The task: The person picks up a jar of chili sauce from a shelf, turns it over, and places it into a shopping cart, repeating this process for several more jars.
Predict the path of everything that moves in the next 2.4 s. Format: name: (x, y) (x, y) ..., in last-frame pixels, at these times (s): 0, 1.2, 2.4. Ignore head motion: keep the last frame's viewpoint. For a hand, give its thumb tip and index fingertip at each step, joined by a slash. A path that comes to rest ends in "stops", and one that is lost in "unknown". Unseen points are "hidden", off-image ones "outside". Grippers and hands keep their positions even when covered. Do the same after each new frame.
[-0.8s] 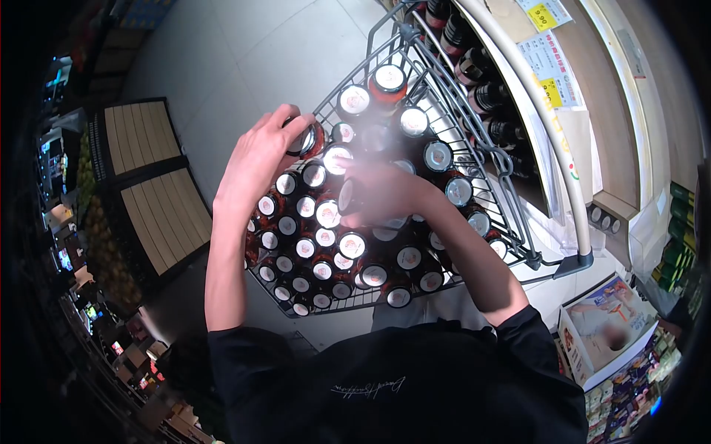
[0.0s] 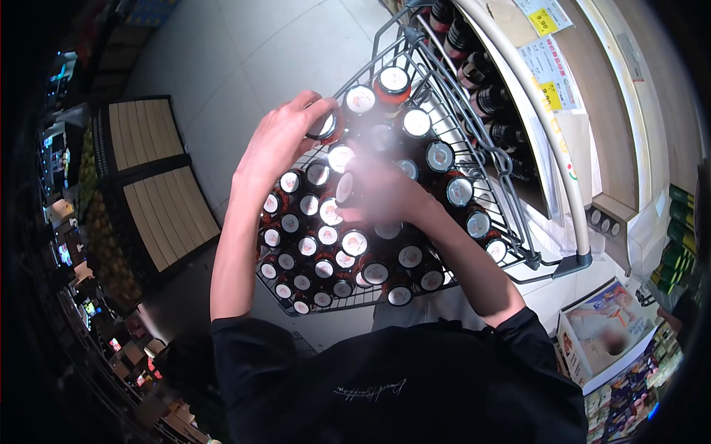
chili sauce jar with white lid: (321, 123) (332, 133) (332, 133)
chili sauce jar with white lid: (357, 189) (393, 218) (391, 222)
chili sauce jar with white lid: (341, 159) (330, 173) (296, 164)
left hand: (307, 145)/(332, 108) (327, 158)/(328, 159) (310, 180)/(288, 158)
right hand: (345, 213)/(349, 165) (377, 248)/(372, 205) (415, 260)/(411, 234)

